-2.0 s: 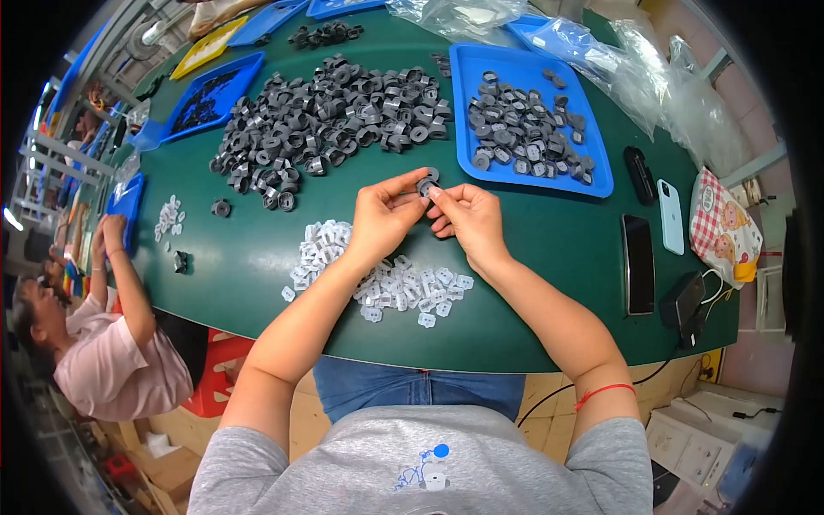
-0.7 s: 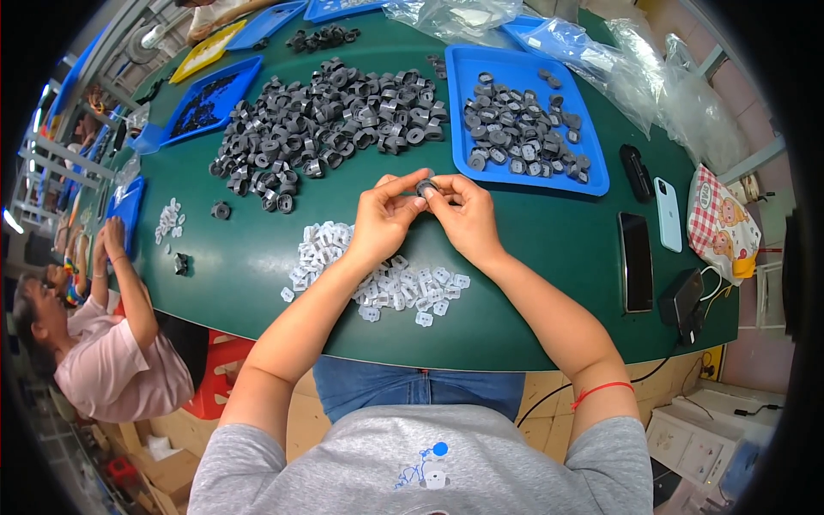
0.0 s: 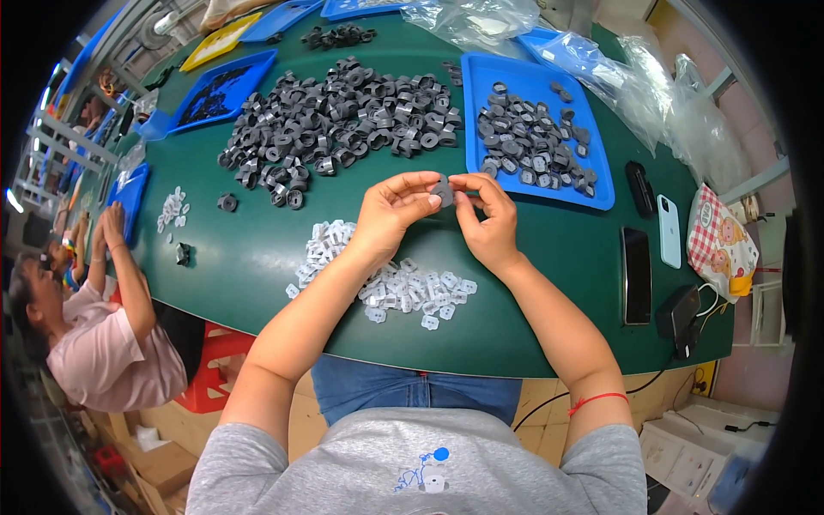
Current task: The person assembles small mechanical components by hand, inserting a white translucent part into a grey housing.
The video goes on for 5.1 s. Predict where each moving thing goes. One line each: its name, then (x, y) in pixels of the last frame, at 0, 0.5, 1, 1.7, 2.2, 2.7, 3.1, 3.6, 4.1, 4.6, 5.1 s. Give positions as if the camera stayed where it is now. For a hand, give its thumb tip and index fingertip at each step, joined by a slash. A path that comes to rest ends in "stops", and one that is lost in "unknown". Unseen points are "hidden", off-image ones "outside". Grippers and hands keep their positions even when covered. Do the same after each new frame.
grey plastic housing: (441, 180) (441, 180) (441, 180) (417, 183) (423, 182) (423, 187) (429, 190) (434, 190) (436, 192) (433, 197) (438, 202)
white translucent insert: hidden hidden hidden (410, 257) (446, 188) (447, 187) (444, 189) (441, 196) (446, 189) (433, 200) (438, 202)
left hand: (437, 200)/(437, 179) (433, 195)/(439, 181) (426, 205)/(440, 175) (418, 196)/(420, 171) (412, 183)/(425, 166) (410, 179)/(422, 170) (418, 190)/(432, 174) (423, 188)/(436, 179) (423, 190)/(436, 179) (426, 191)/(438, 184) (432, 195)/(444, 193)
right hand: (458, 196)/(457, 184) (453, 193)/(446, 200) (458, 187)/(451, 180) (415, 269)/(410, 253) (453, 195)/(446, 178) (451, 193)/(446, 178) (456, 196)/(457, 187) (456, 200)/(452, 192) (459, 199)/(455, 187) (445, 205)/(441, 197) (448, 200)/(449, 195)

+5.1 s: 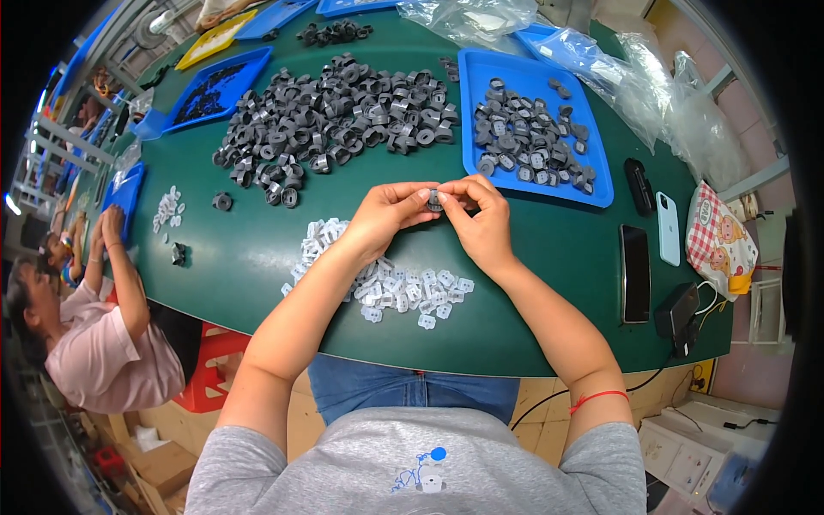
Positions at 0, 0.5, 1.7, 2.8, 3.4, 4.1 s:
white translucent insert: (434, 200) (452, 182) (431, 198) (432, 200) hidden hidden
right hand: (445, 197)/(445, 192) (462, 182)/(459, 176) (441, 198)/(439, 190) (444, 202)/(446, 202) (437, 198)/(435, 190) (436, 197)/(433, 196)

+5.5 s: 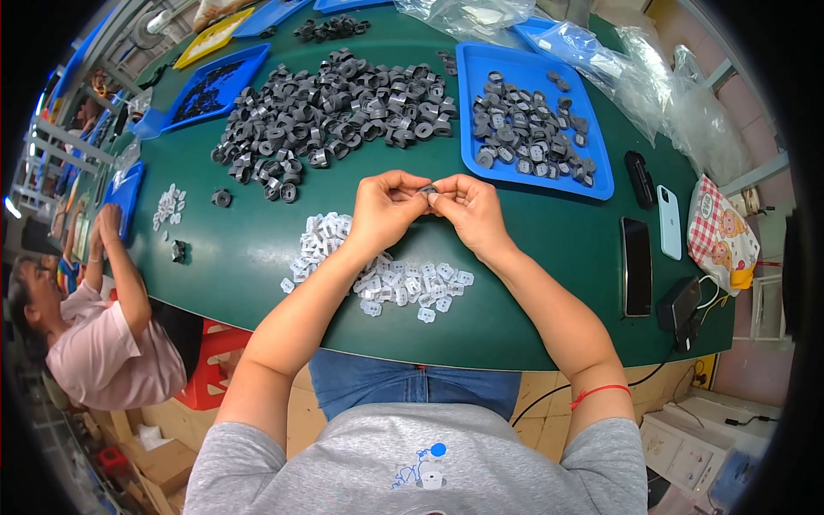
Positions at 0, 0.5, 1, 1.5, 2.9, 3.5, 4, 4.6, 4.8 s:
grey plastic housing: hidden hidden hidden hidden hidden (386, 171) (416, 181) stops
white translucent insert: hidden hidden hidden hidden (397, 220) (428, 184) (438, 185) (440, 179) (443, 175)
left hand: (427, 195)/(427, 188) (426, 196)/(429, 186) (422, 191)/(424, 181) (419, 194)/(425, 180) (405, 175)/(414, 152) (389, 181)/(398, 166) (419, 199)/(423, 171) stops
right hand: (431, 197)/(430, 191) (434, 191)/(431, 190) (434, 193)/(427, 186) (453, 193)/(456, 187) (407, 231)/(406, 215) (426, 194)/(435, 184) (442, 187)/(443, 181) (444, 187)/(444, 175) (446, 184)/(449, 166)

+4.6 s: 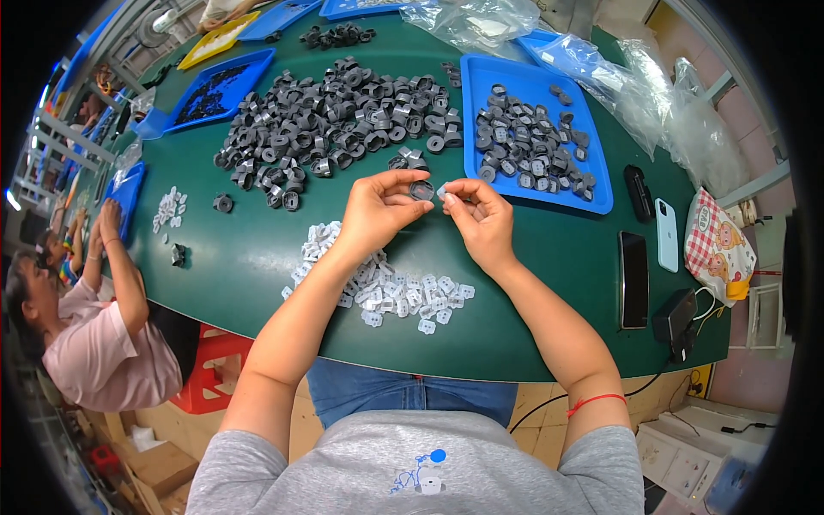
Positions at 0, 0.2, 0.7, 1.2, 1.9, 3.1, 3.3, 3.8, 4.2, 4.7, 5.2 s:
grey plastic housing: (421, 191) (423, 192) (424, 196) (430, 203) stops
left hand: (426, 207)/(425, 179) (426, 210)/(426, 180) (426, 214)/(430, 181) (429, 213)/(435, 191) (428, 217)/(431, 190) (431, 207)/(431, 198) (432, 211)/(432, 198) (426, 204)/(425, 191) stops
right hand: (446, 200)/(447, 188) (449, 197)/(452, 179) (442, 203)/(438, 184) (444, 205)/(441, 193) (444, 209)/(445, 206) (436, 204)/(433, 203) (436, 203)/(433, 201) (435, 201)/(430, 194) stops

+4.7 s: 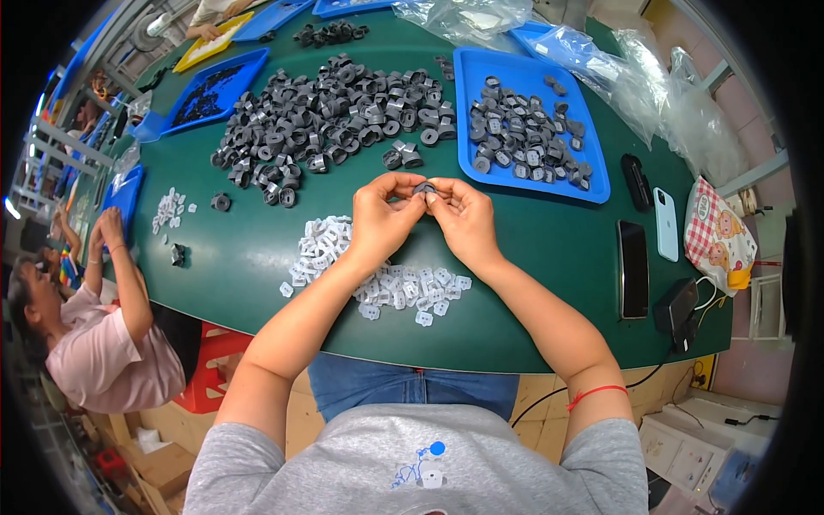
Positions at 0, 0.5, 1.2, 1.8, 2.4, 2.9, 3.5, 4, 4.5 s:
grey plastic housing: (425, 189) (425, 190) (436, 184) (503, 138) hidden hidden hidden hidden hidden
grey plastic housing: (391, 158) (391, 158) (391, 158) (391, 158) (390, 184) (394, 179) (417, 180) stops
white translucent insert: hidden hidden hidden hidden (393, 271) (429, 185) (439, 180) stops
small bunch of grey housings: (409, 154) (409, 154) (409, 154) (409, 154) (408, 182) (403, 209) (403, 209) hidden hidden
left hand: (423, 197)/(420, 184) (424, 197)/(420, 184) (426, 189)/(431, 175) (404, 174)/(400, 154) (398, 192)/(396, 179) (412, 184)/(398, 164) (414, 193)/(422, 166) (418, 197)/(426, 169) (420, 197)/(424, 171)
right hand: (429, 194)/(426, 185) (431, 196)/(427, 185) (447, 194)/(447, 190) (495, 152)/(505, 131) (399, 275)/(404, 263) (432, 193)/(429, 179) (445, 185)/(443, 178) (450, 183)/(447, 175) (450, 184)/(446, 172)

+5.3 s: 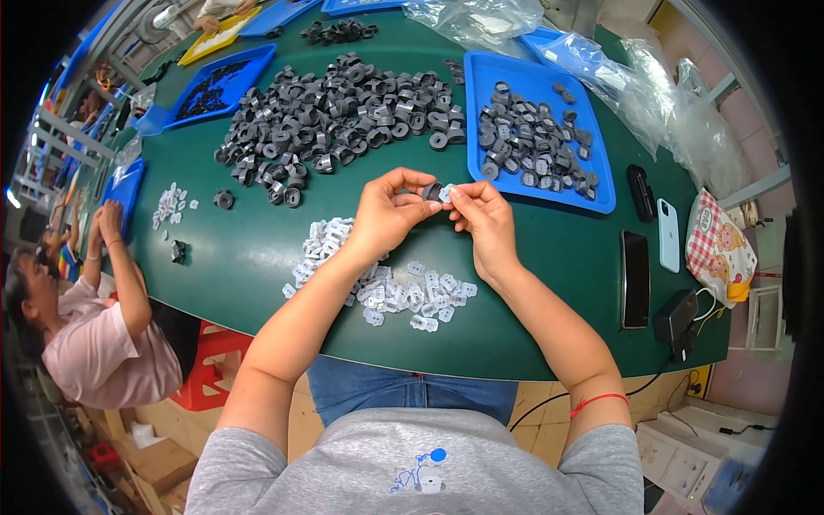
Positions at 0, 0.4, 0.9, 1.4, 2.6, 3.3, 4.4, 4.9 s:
right hand: (455, 191)/(455, 194) (459, 186)/(455, 194) (444, 206)/(444, 199) (445, 204)/(445, 193) (440, 199)/(442, 184) (445, 195)/(438, 183) (443, 207)/(436, 198) (437, 209)/(431, 209)

